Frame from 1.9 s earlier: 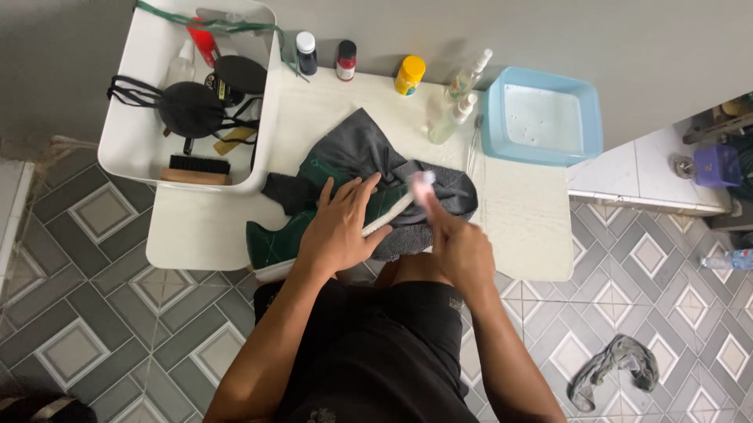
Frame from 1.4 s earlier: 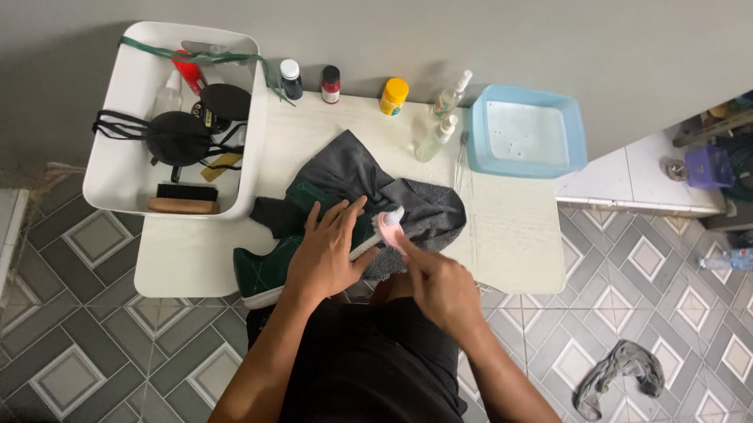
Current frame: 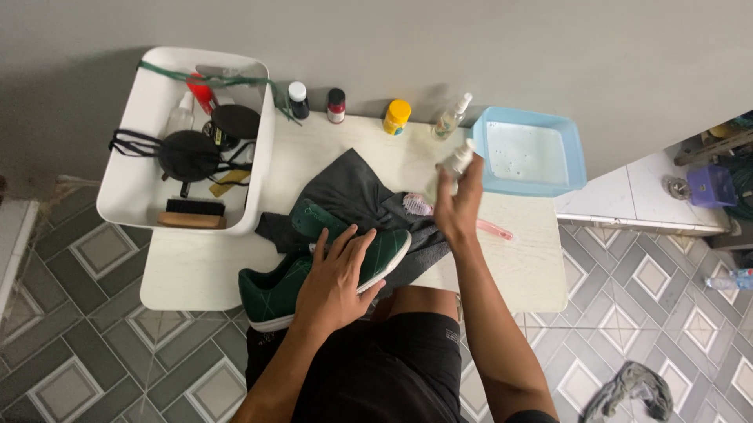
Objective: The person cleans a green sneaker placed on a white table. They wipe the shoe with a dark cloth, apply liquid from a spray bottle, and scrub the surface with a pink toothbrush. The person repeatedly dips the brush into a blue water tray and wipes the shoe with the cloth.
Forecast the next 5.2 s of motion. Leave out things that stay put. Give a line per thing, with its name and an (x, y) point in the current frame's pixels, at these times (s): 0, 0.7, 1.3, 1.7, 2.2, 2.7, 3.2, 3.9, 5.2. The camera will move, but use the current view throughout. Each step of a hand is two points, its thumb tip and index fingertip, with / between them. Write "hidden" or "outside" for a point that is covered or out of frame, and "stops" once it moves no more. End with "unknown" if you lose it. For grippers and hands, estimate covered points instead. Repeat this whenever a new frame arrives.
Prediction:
pink long-handled brush: (464, 220) (464, 220) (464, 220) (464, 220) (464, 220) (464, 220) (464, 220) (458, 253) (449, 272)
clear spray bottle: (453, 168) (418, 290) (414, 287) (421, 272) (445, 208) (442, 161) stops
left hand: (382, 280)/(375, 231) (383, 283)/(374, 232) (382, 284)/(374, 232) (381, 283)/(373, 232) (379, 281)/(371, 230) (380, 278)/(374, 239) (381, 278)/(386, 240) (380, 273)/(382, 231) (378, 275)/(364, 214)
right hand: (444, 166)/(456, 149) (413, 276)/(408, 239) (401, 294)/(396, 257) (410, 279)/(408, 244) (433, 202)/(443, 177) (431, 154)/(450, 136) (441, 218)/(455, 186) (439, 246)/(435, 230) (424, 271)/(415, 260)

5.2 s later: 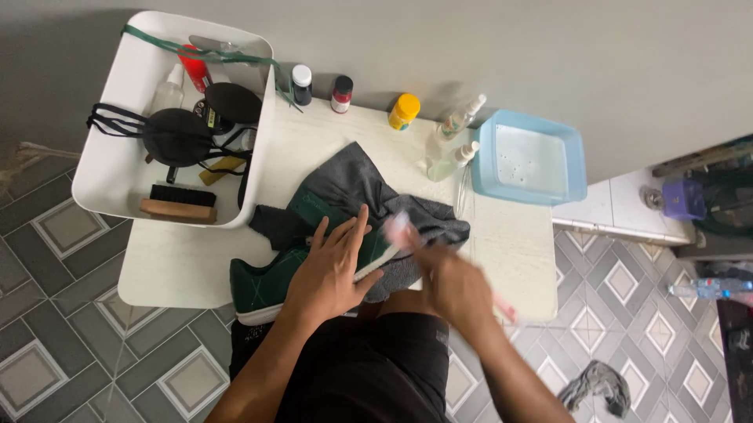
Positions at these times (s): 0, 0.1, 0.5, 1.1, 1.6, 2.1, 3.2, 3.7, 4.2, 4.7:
pink long-handled brush: (447, 270) (428, 281) (448, 267) (441, 266) (420, 293) (431, 284) (432, 263) (426, 277) (435, 261) (417, 287)
right hand: (422, 268)/(413, 257) (404, 279)/(387, 270) (433, 252)/(423, 234) (425, 258)/(419, 231) (392, 283)/(378, 265) (405, 276)/(398, 269) (424, 250)/(415, 229) (410, 264)/(399, 242) (424, 249)/(419, 225) (401, 271)/(389, 254)

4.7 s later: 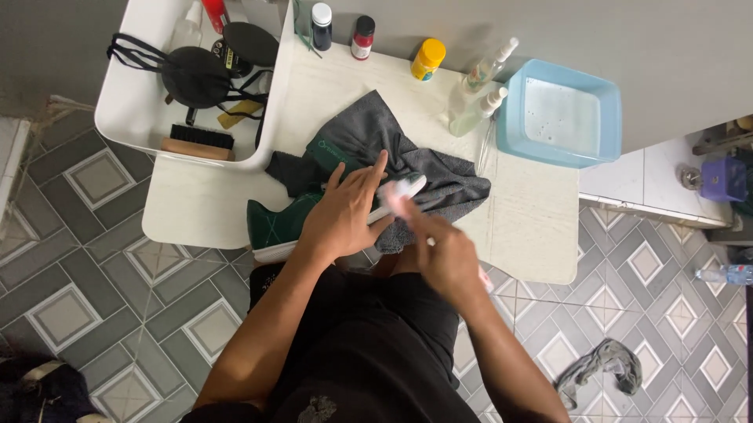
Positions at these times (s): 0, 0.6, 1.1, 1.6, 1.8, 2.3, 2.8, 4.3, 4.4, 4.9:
green sneaker with white sole: (327, 208) (328, 210) (325, 211) (315, 216) (339, 200) (373, 169) (351, 175) (272, 233) (270, 232) (259, 229)
pink long-handled brush: (433, 239) (436, 237) (452, 219) (450, 221) (480, 235) (478, 250) (487, 243) (366, 241) (353, 265) (363, 227)
left hand: (386, 218)/(384, 153) (386, 220)/(384, 154) (384, 221)/(388, 163) (394, 209)/(387, 183) (407, 212)/(405, 170) (421, 229)/(403, 187) (397, 228)/(384, 197) (273, 298)/(222, 280) (268, 299)/(218, 277) (260, 298)/(210, 276)
right hand: (417, 224)/(406, 207) (416, 224)/(408, 206) (443, 208)/(440, 181) (440, 213)/(435, 190) (457, 229)/(455, 197) (455, 259)/(427, 226) (460, 251)/(440, 218) (349, 240)/(314, 213) (328, 270)/(311, 263) (349, 222)/(330, 209)

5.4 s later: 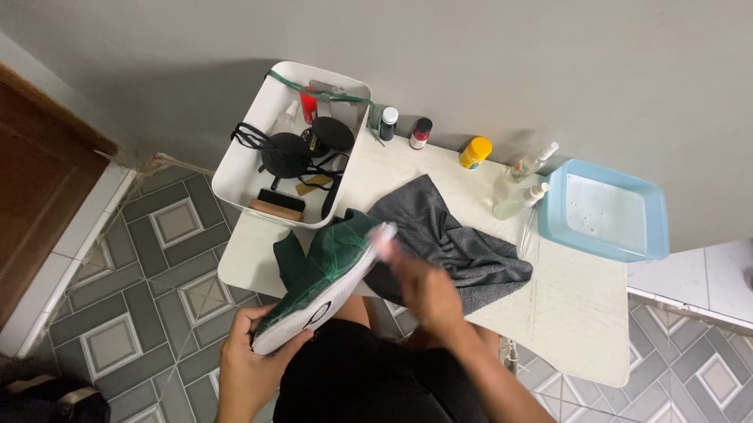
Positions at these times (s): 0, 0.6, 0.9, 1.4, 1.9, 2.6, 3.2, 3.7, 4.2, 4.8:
green sneaker with white sole: (322, 281) (391, 242) (389, 238) (385, 241) (386, 243) (388, 235) (392, 226) (438, 197) (423, 209) (339, 277)
pink long-handled brush: (415, 283) (441, 300) (443, 296) (471, 250) (452, 277) (471, 256) (478, 240) (534, 271) (514, 290) (440, 306)
left hand: (308, 339)/(275, 312) (373, 295)/(354, 272) (358, 294)/(339, 266) (357, 294)/(339, 261) (355, 296)/(338, 260) (401, 255)/(384, 200) (424, 240)/(404, 194) (462, 228)/(425, 173) (455, 249)/(414, 189) (350, 318)/(319, 263)
right hand: (406, 273)/(385, 247) (425, 302)/(415, 271) (425, 295)/(409, 272) (462, 242)/(460, 215) (433, 259)/(415, 245) (454, 247)/(447, 225) (467, 226)/(458, 205) (511, 264)/(509, 226) (492, 278)/(476, 239) (423, 314)/(397, 300)

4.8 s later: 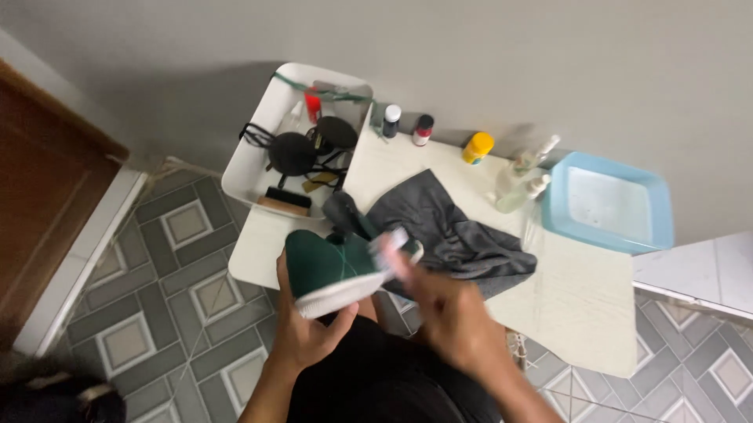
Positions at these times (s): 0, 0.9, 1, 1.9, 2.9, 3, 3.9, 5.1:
green sneaker with white sole: (344, 267) (372, 252) (378, 249) (378, 247) (386, 249) (385, 251) (383, 233) (367, 247)
pink long-handled brush: (441, 294) (439, 303) (454, 286) (430, 292) (452, 283) (467, 260) (460, 248) (453, 268)
left hand: (354, 306)/(325, 253) (370, 295)/(302, 246) (379, 291)/(315, 244) (374, 298)/(308, 246) (390, 294)/(319, 246) (391, 296)/(321, 247) (395, 268)/(327, 211) (366, 290)/(304, 242)
right hand: (425, 302)/(399, 289) (418, 303)/(409, 270) (440, 284)/(427, 255) (407, 304)/(387, 275) (442, 293)/(430, 285) (455, 261)/(453, 234) (455, 237)/(449, 244) (437, 270)/(424, 259)

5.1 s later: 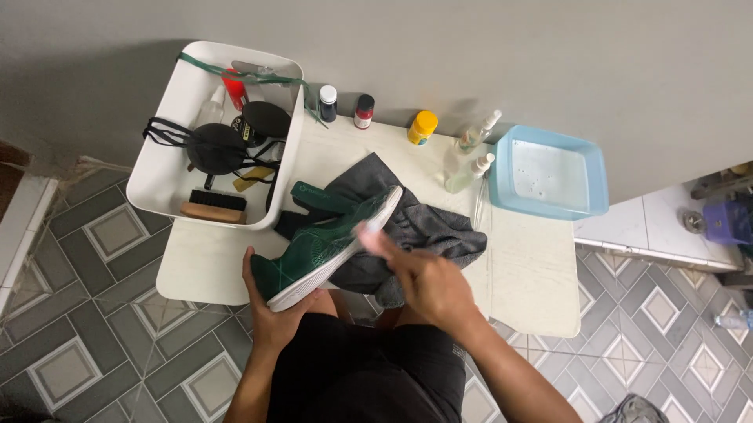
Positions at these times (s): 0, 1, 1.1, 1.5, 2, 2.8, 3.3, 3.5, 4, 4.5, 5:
green sneaker with white sole: (325, 248) (331, 251) (330, 252) (330, 251) (330, 250) (337, 252) (355, 245) (350, 236) (357, 228) (357, 221) (356, 214)
pink long-handled brush: (414, 271) (434, 256) (457, 229) (459, 233) (559, 222) (566, 236) stops
dark gray cloth: (402, 229) (402, 229) (402, 229) (402, 229) (402, 229) (402, 229) (402, 229) (402, 229) (411, 242) (396, 215) (391, 219)
left hand: (328, 294)/(253, 251) (316, 301)/(256, 249) (314, 301)/(255, 250) (315, 304)/(256, 250) (321, 303)/(257, 250) (291, 287)/(272, 257) (326, 301)/(285, 269) (330, 307)/(278, 273) (344, 287)/(301, 262) (337, 269)/(327, 250) (331, 263)/(324, 249)
right hand: (400, 265)/(386, 254) (413, 250)/(396, 239) (436, 214)/(425, 209) (445, 224)/(434, 207) (552, 224)/(564, 212) (421, 317)/(402, 288) outside/(254, 401) (380, 354)/(378, 336) (454, 256)/(451, 257) (383, 214)/(392, 178) (379, 271)/(373, 223)

